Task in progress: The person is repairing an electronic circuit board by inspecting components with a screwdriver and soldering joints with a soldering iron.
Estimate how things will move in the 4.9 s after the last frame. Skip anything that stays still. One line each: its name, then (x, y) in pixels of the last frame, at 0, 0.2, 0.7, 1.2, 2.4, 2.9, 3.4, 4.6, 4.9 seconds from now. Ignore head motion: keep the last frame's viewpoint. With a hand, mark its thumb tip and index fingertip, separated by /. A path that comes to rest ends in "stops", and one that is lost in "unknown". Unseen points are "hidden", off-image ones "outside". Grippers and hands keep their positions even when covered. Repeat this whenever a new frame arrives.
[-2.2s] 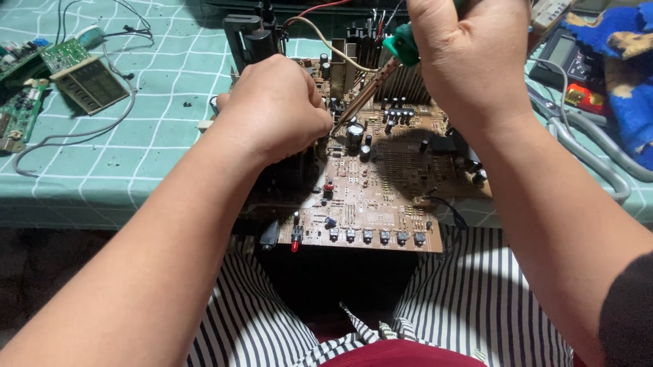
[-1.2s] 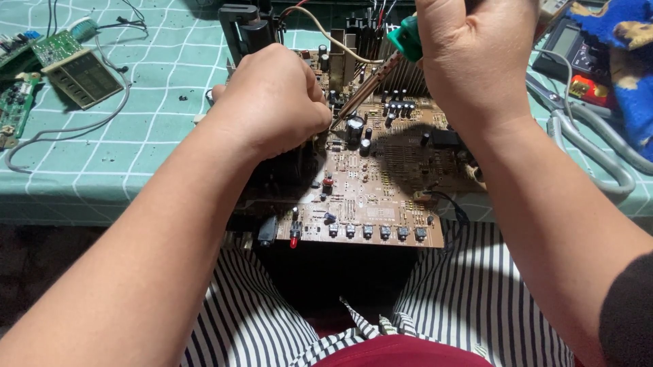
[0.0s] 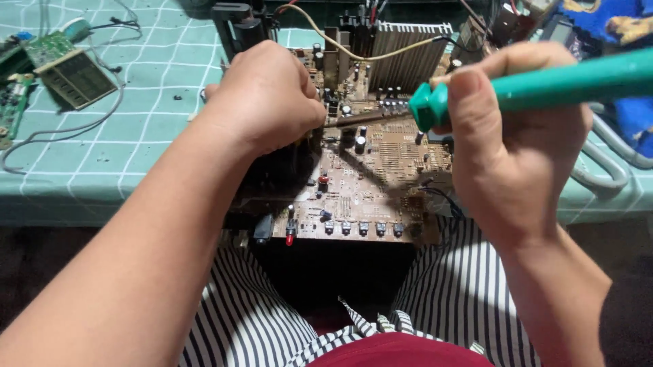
green-handled soldering iron: (433, 106) (418, 120) (407, 135) (406, 136) (405, 138) (406, 138) (410, 131) (397, 127) (395, 122)
right hand: (458, 72)/(476, 80) (439, 97)/(452, 96) (426, 127)/(439, 118) (425, 123)/(442, 122) (422, 122)/(442, 127) (425, 120)/(441, 127) (418, 128)/(438, 115) (404, 125)/(422, 111) (399, 117)/(418, 105)

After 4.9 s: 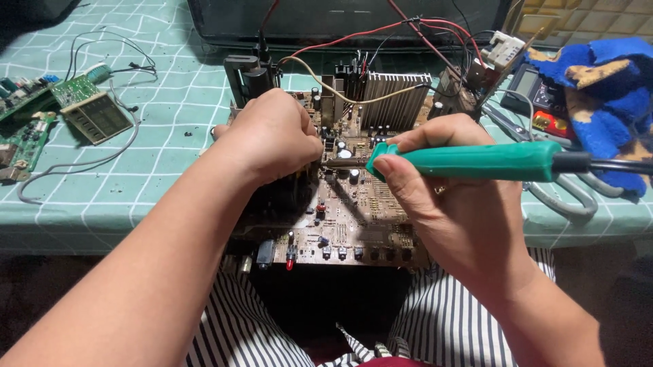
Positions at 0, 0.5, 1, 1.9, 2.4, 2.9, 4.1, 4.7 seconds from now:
green-handled soldering iron: (384, 161) (423, 150) (447, 167) (430, 214) (431, 190) (428, 183) (445, 190) (435, 187)
left hand: (308, 145)/(313, 156) (300, 124)/(302, 151) (284, 102)/(295, 114) (332, 288)/(258, 210) (284, 268)/(164, 210) (286, 262)/(167, 209) (265, 202)/(249, 180) (273, 162)/(273, 150)
right hand: (387, 157)/(403, 147) (435, 146)/(447, 136) (461, 172)/(471, 157) (450, 223)/(459, 206) (451, 196)/(462, 180) (447, 189)/(449, 170) (466, 192)/(463, 178) (454, 187)/(456, 173)

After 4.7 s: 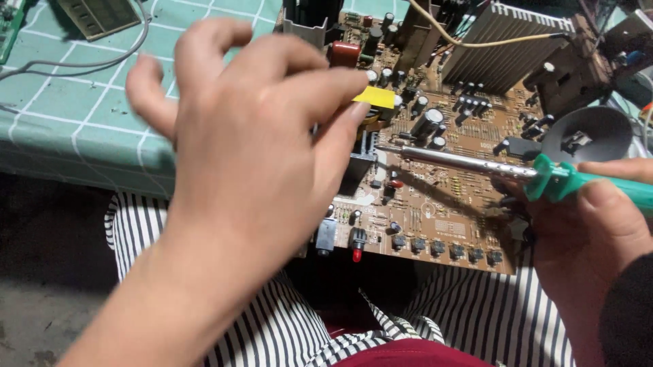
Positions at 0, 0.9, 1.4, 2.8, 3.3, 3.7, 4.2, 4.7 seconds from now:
green-handled soldering iron: (551, 180) (550, 185) (551, 183) (538, 197) (566, 172) (567, 149) (649, 123) (589, 127)
large brown circuit board: (413, 149) (413, 149) (413, 149) (413, 149) (413, 149) (411, 128) (391, 136) (409, 146)
left hand: (360, 115)/(361, 96) (364, 121)/(352, 100) (357, 95)/(361, 87) (310, 97)/(301, 47) (202, 173)/(189, 188) (237, 188)/(258, 207) (184, 170)/(236, 167) (215, 175)/(201, 187)
right hand: (591, 188)/(587, 167) (594, 192)/(596, 178) (592, 190)/(595, 176) (582, 211)/(578, 177) (607, 179)/(608, 164) (617, 149)/(612, 144) outside (616, 144)/outside

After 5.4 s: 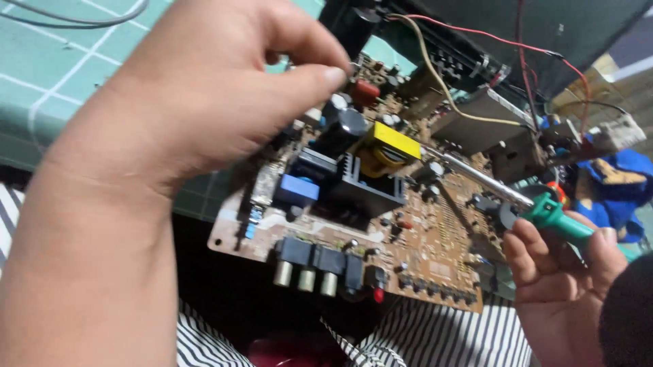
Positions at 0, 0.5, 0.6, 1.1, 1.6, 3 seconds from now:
green-handled soldering iron: (544, 211) (515, 200) (511, 201) (505, 199) (484, 214) (519, 223)
left hand: (332, 76)/(347, 75) (337, 104)/(355, 101) (343, 113)/(357, 107) (348, 130)/(364, 124) (352, 139)/(370, 118) (358, 138)/(375, 112)
right hand: (601, 232)/(564, 217) (563, 211)/(509, 226) (547, 211)/(503, 231) (504, 227)/(481, 235) (482, 259)/(465, 248) (551, 270)/(548, 228)

